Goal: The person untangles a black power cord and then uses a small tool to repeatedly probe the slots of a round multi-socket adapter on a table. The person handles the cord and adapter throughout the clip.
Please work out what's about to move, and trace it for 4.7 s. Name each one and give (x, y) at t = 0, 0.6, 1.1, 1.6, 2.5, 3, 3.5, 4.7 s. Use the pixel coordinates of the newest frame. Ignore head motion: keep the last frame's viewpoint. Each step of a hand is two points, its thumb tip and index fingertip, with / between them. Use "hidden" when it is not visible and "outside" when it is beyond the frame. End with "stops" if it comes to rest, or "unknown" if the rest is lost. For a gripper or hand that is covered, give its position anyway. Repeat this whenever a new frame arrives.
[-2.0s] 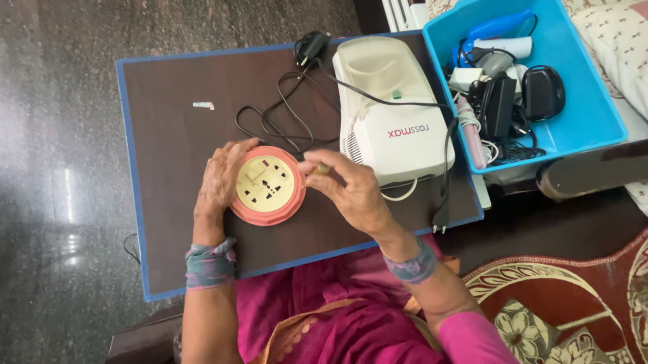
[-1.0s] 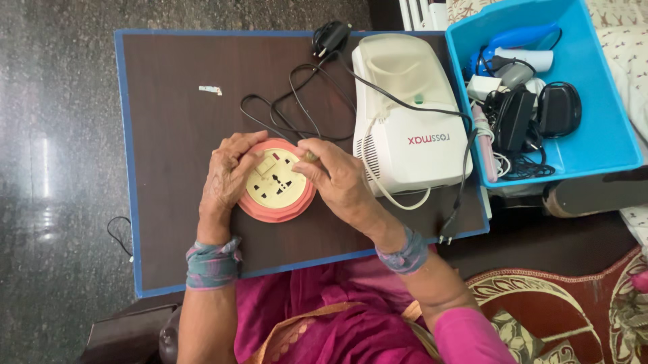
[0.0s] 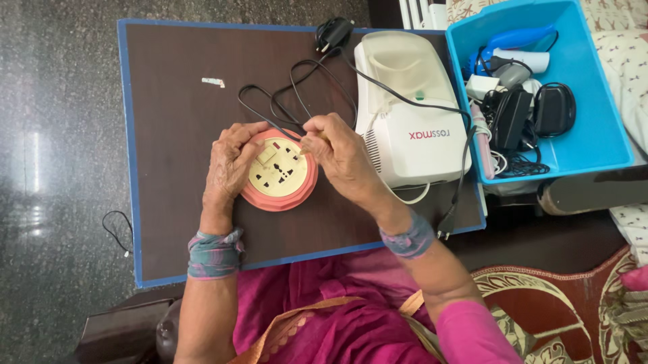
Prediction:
small amber-handled screwdriver: (307, 145) (308, 150) (312, 143) (311, 136) (304, 138) (304, 132) (316, 145) (311, 150)
right hand: (306, 141)/(306, 129) (292, 163)/(300, 147) (305, 148)/(319, 135) (303, 143)/(311, 126) (309, 142)/(299, 122) (298, 133)/(296, 117) (298, 153)/(311, 137) (299, 160)/(297, 132)

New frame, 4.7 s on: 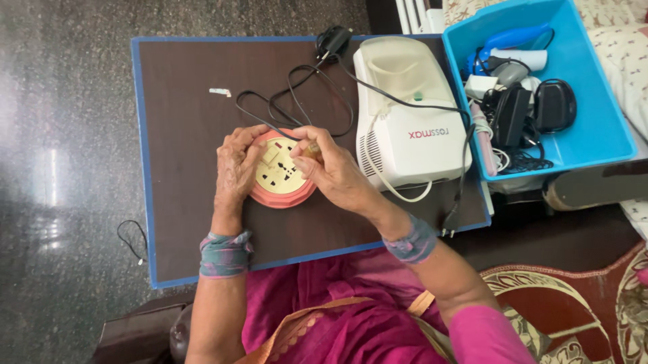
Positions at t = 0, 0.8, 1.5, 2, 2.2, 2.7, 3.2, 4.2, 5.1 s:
small amber-handled screwdriver: (309, 152) (318, 153) (303, 160) (302, 151) (296, 154) (295, 150) (299, 169) (298, 167) (285, 163)
right hand: (298, 161)/(295, 135) (306, 165)/(311, 145) (284, 172)/(300, 154) (286, 160)/(297, 142) (283, 163)/(292, 144) (285, 158)/(288, 130) (291, 180)/(298, 162) (276, 172)/(289, 163) (269, 172)/(277, 156)

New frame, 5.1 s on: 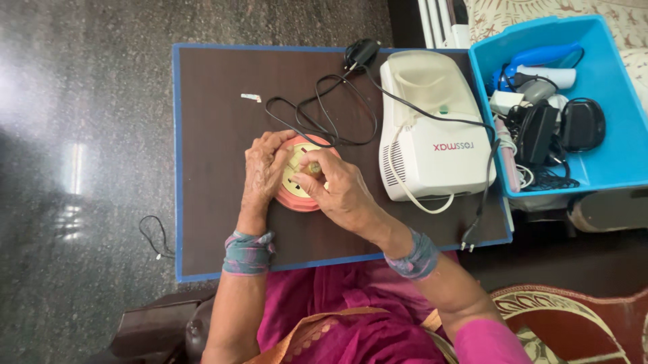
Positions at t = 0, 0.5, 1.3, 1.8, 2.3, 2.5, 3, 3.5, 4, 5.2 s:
small amber-handled screwdriver: (312, 169) (311, 163) (339, 181) (329, 166) (310, 169) (318, 178) (319, 169) (320, 190) (323, 160) (310, 151)
left hand: (287, 147)/(291, 135) (291, 148)/(295, 135) (281, 141)/(289, 132) (270, 133)/(289, 132) (272, 132)/(289, 132) (270, 131)/(287, 132) (272, 131)/(289, 133) (291, 146)/(288, 132) stops
right hand: (296, 177)/(305, 161) (286, 169)/(303, 154) (324, 187)/(330, 176) (327, 172)/(332, 154) (305, 179)/(309, 160) (317, 182)/(321, 165) (321, 174)/(326, 157) (319, 193)/(323, 177) (319, 164)/(323, 151) (300, 156)/(304, 140)

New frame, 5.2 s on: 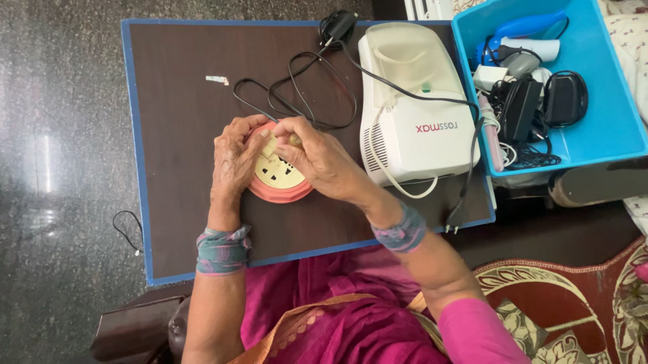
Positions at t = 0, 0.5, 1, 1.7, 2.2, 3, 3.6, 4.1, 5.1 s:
round pink and cream multi-socket adapter with black cord: (281, 162) (281, 162) (283, 163) (283, 162) (283, 160) (273, 143) (275, 143) (272, 142) (278, 146)
small amber-handled screwdriver: (290, 141) (298, 149) (292, 166) (307, 153) (304, 147) (294, 128) (304, 126) (296, 130) (307, 119)
left hand: (266, 130)/(263, 119) (268, 132)/(266, 121) (268, 132)/(266, 121) (269, 133)/(267, 121) (266, 130)/(264, 118) (247, 124)/(247, 111) stops
right hand: (278, 146)/(283, 128) (285, 155)/(294, 139) (291, 178)/(277, 160) (291, 161)/(301, 141) (290, 151)/(302, 135) (276, 136)/(280, 121) (290, 133)/(299, 116) (277, 137)/(274, 116) (291, 127)/(294, 120)

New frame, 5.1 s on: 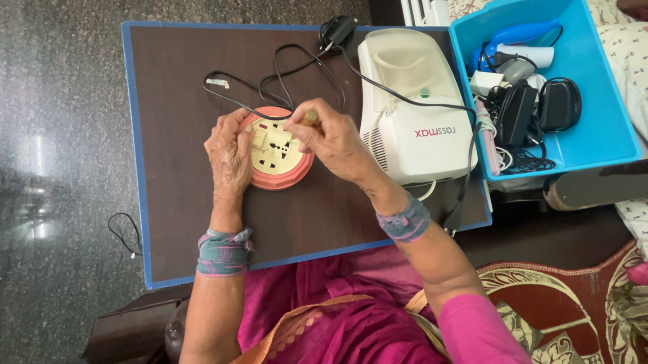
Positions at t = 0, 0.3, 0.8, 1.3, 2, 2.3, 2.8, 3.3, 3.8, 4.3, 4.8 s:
round pink and cream multi-socket adapter with black cord: (275, 148) (274, 146) (277, 150) (291, 167) stops
small amber-handled screwdriver: (306, 121) (303, 120) (326, 114) (310, 115) (319, 135) (317, 129) (306, 121) (307, 126) (329, 141) (324, 143) (325, 154)
left hand: (248, 127)/(248, 113) (247, 128)/(248, 111) (249, 130)/(233, 91) (261, 129)/(250, 124) (268, 129)/(255, 117) (271, 134)/(269, 129) (268, 136)/(273, 132) (269, 135)/(275, 132) (269, 135)/(273, 130) (272, 134)/(277, 128) (281, 139)/(277, 127)
right hand: (290, 129)/(293, 122) (281, 121)/(292, 104) (304, 128)/(309, 117) (288, 125)/(307, 119) (304, 144)/(310, 130) (297, 139)/(313, 127) (286, 131)/(302, 117) (294, 135)/(291, 125) (314, 149)/(321, 135) (304, 149)/(324, 140) (312, 161)/(315, 149)

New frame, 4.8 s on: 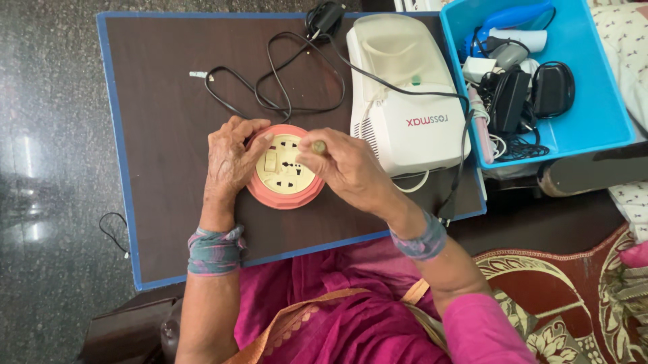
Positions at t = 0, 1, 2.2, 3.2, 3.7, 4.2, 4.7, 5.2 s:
small amber-handled screwdriver: (316, 149) (315, 145) (309, 146) (309, 149) (307, 152) (286, 153) (296, 134) (306, 130)
right hand: (302, 156)/(305, 143) (296, 155)/(305, 135) (297, 156)/(300, 136) (293, 159)/(293, 146) (297, 161)/(292, 151) (276, 164)/(273, 142) (289, 145)/(287, 123) (294, 136)/(301, 126)

